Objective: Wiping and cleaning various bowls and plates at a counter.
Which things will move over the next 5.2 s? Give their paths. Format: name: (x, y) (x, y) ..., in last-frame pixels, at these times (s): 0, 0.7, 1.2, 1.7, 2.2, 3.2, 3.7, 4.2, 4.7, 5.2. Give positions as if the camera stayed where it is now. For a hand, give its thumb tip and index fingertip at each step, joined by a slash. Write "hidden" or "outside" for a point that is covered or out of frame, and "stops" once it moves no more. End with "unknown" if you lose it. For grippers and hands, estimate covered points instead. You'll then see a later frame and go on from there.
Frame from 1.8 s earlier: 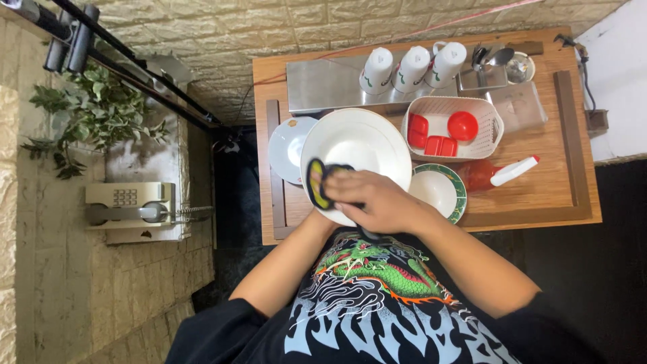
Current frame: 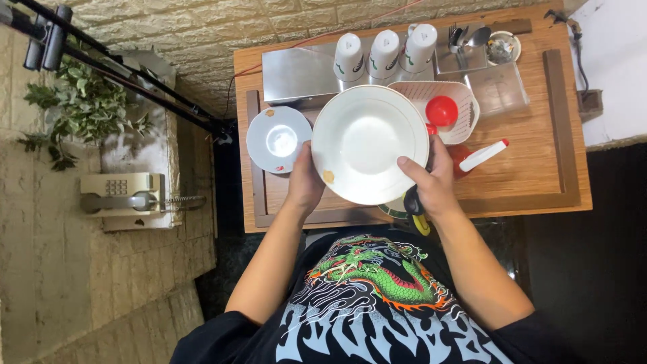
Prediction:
white deep plate with gold rim: (370, 145) (373, 192) (379, 188) (386, 180) (340, 152) (396, 143) (372, 176) (275, 181) (306, 189) (328, 175)
yellow and gray cleaning cloth: (417, 207) (400, 185) (389, 167) (403, 174) (384, 174) (418, 216) (431, 229) (355, 219) (344, 235) (348, 226)
left hand: (299, 143)/(325, 137) (379, 179)/(382, 174) (377, 172)/(367, 141) (390, 172)/(380, 145) (385, 168)/(382, 147) (355, 128)/(350, 136) (334, 178)/(331, 186) (266, 188)/(269, 193) (297, 189)/(295, 188) (316, 183)/(316, 169)
right hand: (401, 159)/(410, 129) (387, 223)/(392, 195) (381, 170)/(375, 146) (385, 154)/(377, 134) (380, 189)/(376, 170) (405, 147)/(387, 146) (400, 186)/(404, 185) (328, 188)/(336, 184) (351, 206)/(359, 206) (365, 197)/(371, 199)

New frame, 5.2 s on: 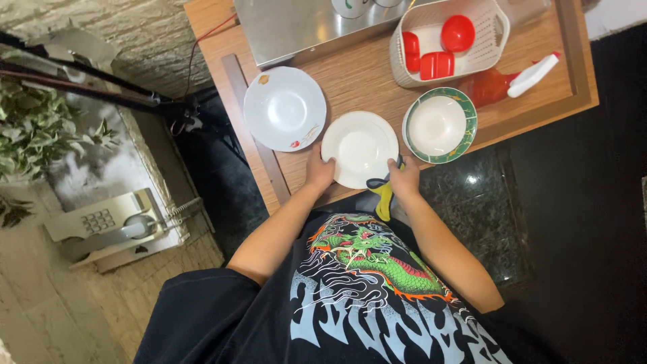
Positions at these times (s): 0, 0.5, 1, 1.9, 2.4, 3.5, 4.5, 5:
yellow and gray cleaning cloth: (383, 195) (377, 188) (358, 185) (328, 156) (358, 159) (407, 160) stops
white bowl with red and orange print: (285, 109) (285, 109) (291, 113) (294, 121) (287, 145) (448, 117) (458, 121) (461, 121)
red spray bottle with white nozzle: (508, 83) (508, 83) (508, 83) (508, 83) (508, 83) (512, 91) (494, 150) (497, 146)
left hand: (333, 158)/(327, 142) (331, 160)/(323, 153) (274, 134)/(265, 141) (281, 144)/(271, 145) (271, 170)/(271, 151) (377, 127)/(382, 115) (380, 140)/(383, 123) (380, 140)/(383, 123)
right hand: (389, 159)/(394, 159) (390, 157)/(397, 158) (354, 154)/(371, 141) (332, 128)/(344, 115) (361, 129)/(369, 124) (489, 88)/(534, 60) (473, 154)/(463, 145) (473, 154)/(462, 144)

